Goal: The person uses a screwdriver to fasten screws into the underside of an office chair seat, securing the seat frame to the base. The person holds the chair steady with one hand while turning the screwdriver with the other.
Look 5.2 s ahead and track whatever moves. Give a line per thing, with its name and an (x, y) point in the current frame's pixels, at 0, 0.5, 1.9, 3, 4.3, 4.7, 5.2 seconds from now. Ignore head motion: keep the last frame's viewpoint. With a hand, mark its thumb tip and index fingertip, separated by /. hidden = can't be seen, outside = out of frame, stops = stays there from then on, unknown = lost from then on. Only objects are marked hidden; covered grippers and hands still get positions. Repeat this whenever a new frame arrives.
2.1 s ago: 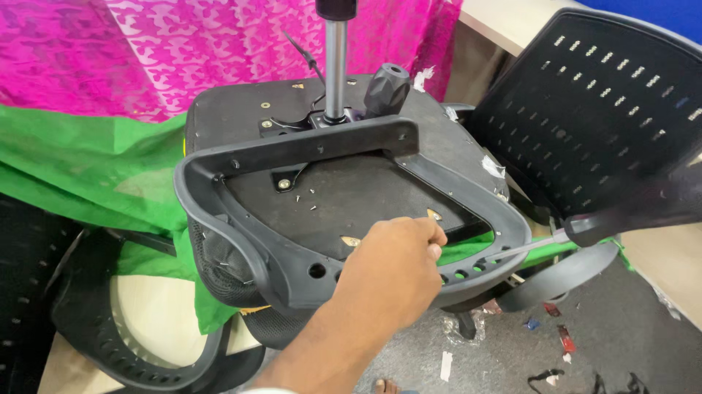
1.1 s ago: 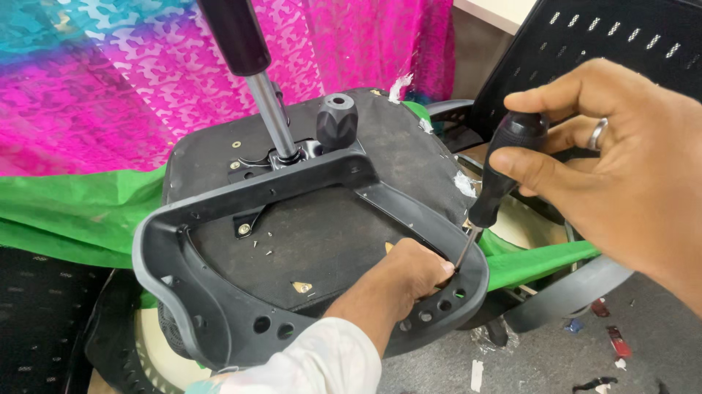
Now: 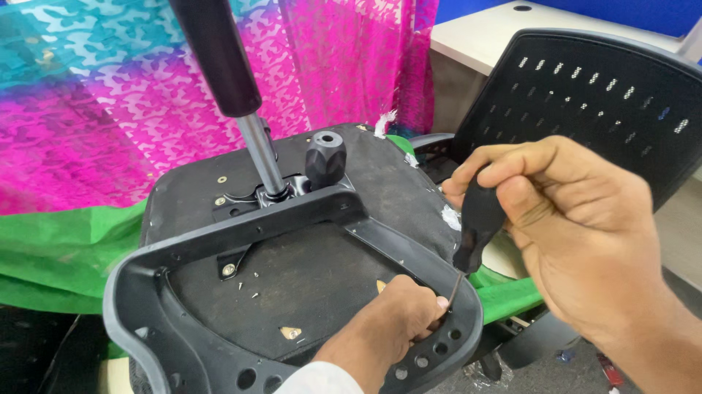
black-handled screwdriver: (474, 239) (490, 243) (492, 220) (475, 230) (463, 221) (465, 234) (468, 229)
left hand: (446, 299)/(445, 319) (440, 297)/(440, 312) (439, 292)/(445, 306) (441, 298)/(440, 315) (441, 291)/(445, 307) (440, 292)/(440, 311) (442, 288)/(446, 301)
right hand: (511, 175)/(492, 174) (514, 147)/(498, 182) (543, 115)/(523, 136) (483, 237)/(471, 228) (428, 189)/(447, 180) (456, 226)/(443, 204) (473, 219)/(464, 189)

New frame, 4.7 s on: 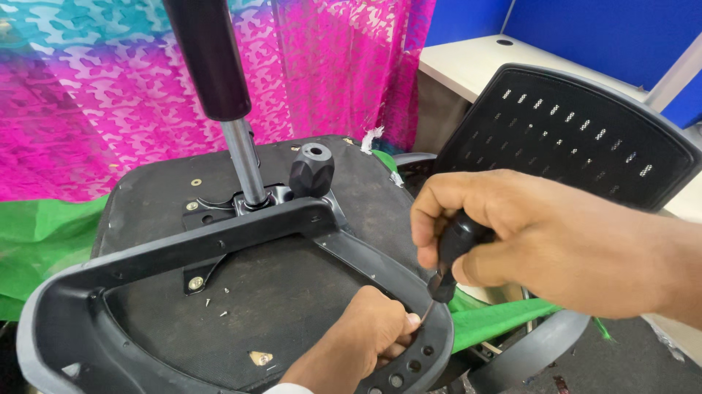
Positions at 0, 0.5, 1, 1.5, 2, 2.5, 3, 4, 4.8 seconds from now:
black-handled screwdriver: (449, 268) (450, 261) (450, 257) (457, 259) (466, 257) (480, 254) (474, 254) (468, 255) (478, 253)
left hand: (414, 318)/(413, 338) (417, 315)/(420, 327) (415, 314)/(419, 327) (415, 312)/(417, 328) (415, 316)/(419, 328) (417, 310)/(418, 322) (417, 316)/(422, 324) stops
right hand: (440, 259)/(427, 234) (456, 250)/(448, 218) (458, 222)/(446, 190) (459, 222)/(464, 185) (481, 220)/(483, 195) (517, 213)/(497, 188) (538, 216)/(505, 204) (497, 220)/(517, 188) (513, 213)/(531, 179)

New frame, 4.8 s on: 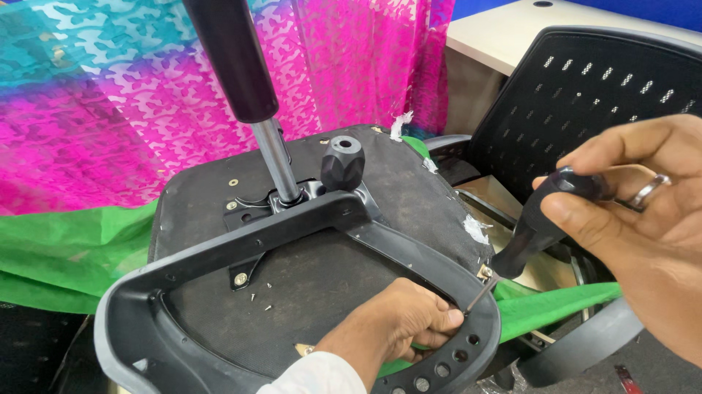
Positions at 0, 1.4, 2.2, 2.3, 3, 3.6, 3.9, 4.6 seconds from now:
black-handled screwdriver: (522, 245) (515, 252) (510, 250) (510, 250) (493, 254) (492, 246) (496, 247) (504, 250)
left hand: (462, 314)/(465, 319) (459, 319)/(461, 323) (465, 323)/(449, 316) (464, 325)/(448, 317) (460, 321)/(467, 315) (457, 317)/(464, 311) (455, 315)/(446, 304) (455, 312)/(446, 303)
right hand: (560, 200)/(581, 162) (548, 214)/(546, 182) (559, 219)/(535, 191) (545, 222)/(531, 193) (533, 225)/(503, 195) (530, 204)/(501, 174) (529, 207)/(510, 180) (532, 224)/(539, 184)

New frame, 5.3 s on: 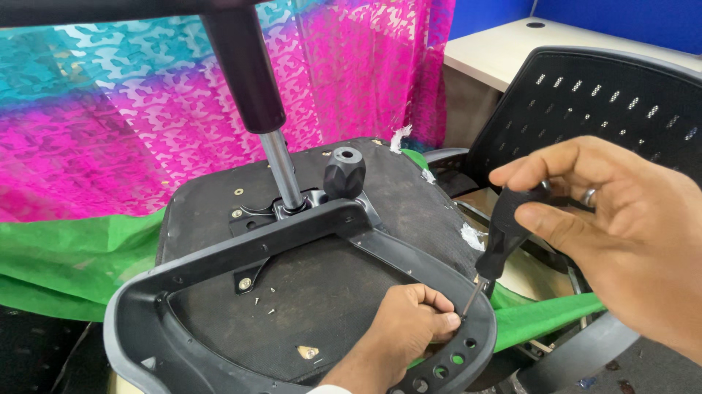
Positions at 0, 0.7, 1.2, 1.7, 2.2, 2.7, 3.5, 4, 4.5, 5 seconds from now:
black-handled screwdriver: (500, 247) (506, 258) (496, 253) (485, 252) (491, 245) (492, 247) (495, 254) (496, 255) (499, 253) (505, 261)
left hand: (456, 317)/(451, 310) (452, 318)/(449, 309) (454, 322)/(463, 308) (459, 323)/(463, 316) (460, 323)/(458, 317) (456, 320)/(459, 313) (461, 311)/(414, 294) (452, 320)/(397, 259) stops
right hand: (523, 209)/(510, 183) (537, 202)/(556, 180) (553, 206)/(530, 184) (532, 198)/(500, 183) (533, 192)/(509, 170) (548, 190)/(513, 182) (535, 216)/(516, 203) (540, 214)/(521, 203) (547, 210)/(528, 200) (534, 223)/(541, 201)

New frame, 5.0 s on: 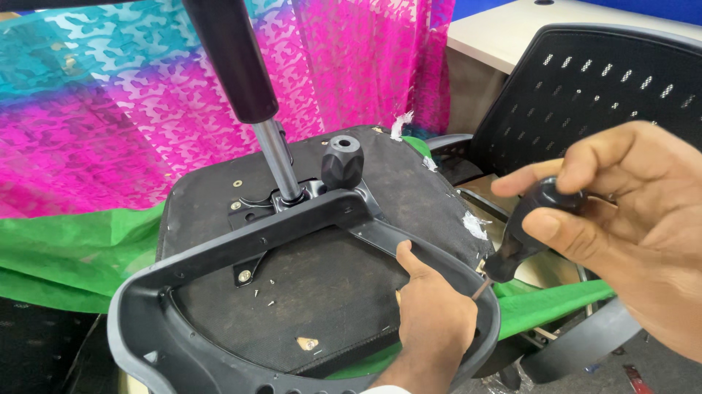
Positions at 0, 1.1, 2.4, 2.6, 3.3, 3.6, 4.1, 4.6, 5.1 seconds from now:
black-handled screwdriver: (512, 250) (556, 250) (567, 245) (565, 251) (561, 253) stops
left hand: (460, 304)/(398, 247) (467, 333)/(453, 309) (452, 305)/(457, 297) (452, 304)/(456, 296) (456, 311)/(462, 300) (456, 313)/(465, 301) (457, 318)/(469, 303) stops
right hand: (543, 209)/(551, 186) (623, 199)/(639, 176) (608, 208)/(611, 176) (612, 211)/(614, 184) (605, 217)/(611, 179) stops

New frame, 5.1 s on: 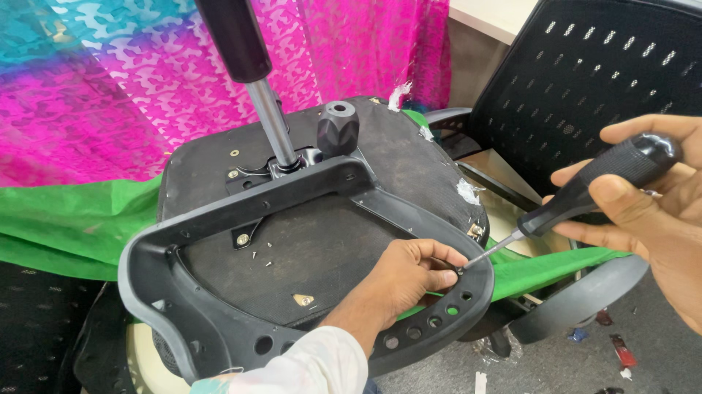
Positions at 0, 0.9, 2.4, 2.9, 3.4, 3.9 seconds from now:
black-handled screwdriver: (556, 209) (549, 208) (616, 205) (563, 198) (502, 195) (447, 149)
small metal screw: (460, 270) (458, 274) hidden hidden hidden (262, 254)
left hand: (454, 278)/(466, 265) (456, 279)/(463, 276) (472, 272)/(461, 273) (321, 276)/(314, 264) (256, 261)/(253, 230) (360, 226)/(361, 227)
right hand: (600, 169)/(614, 132) (593, 163)/(608, 128) (688, 171)/(643, 190) (613, 178)/(578, 176) (549, 161)/(547, 129) (479, 126)/(488, 81)

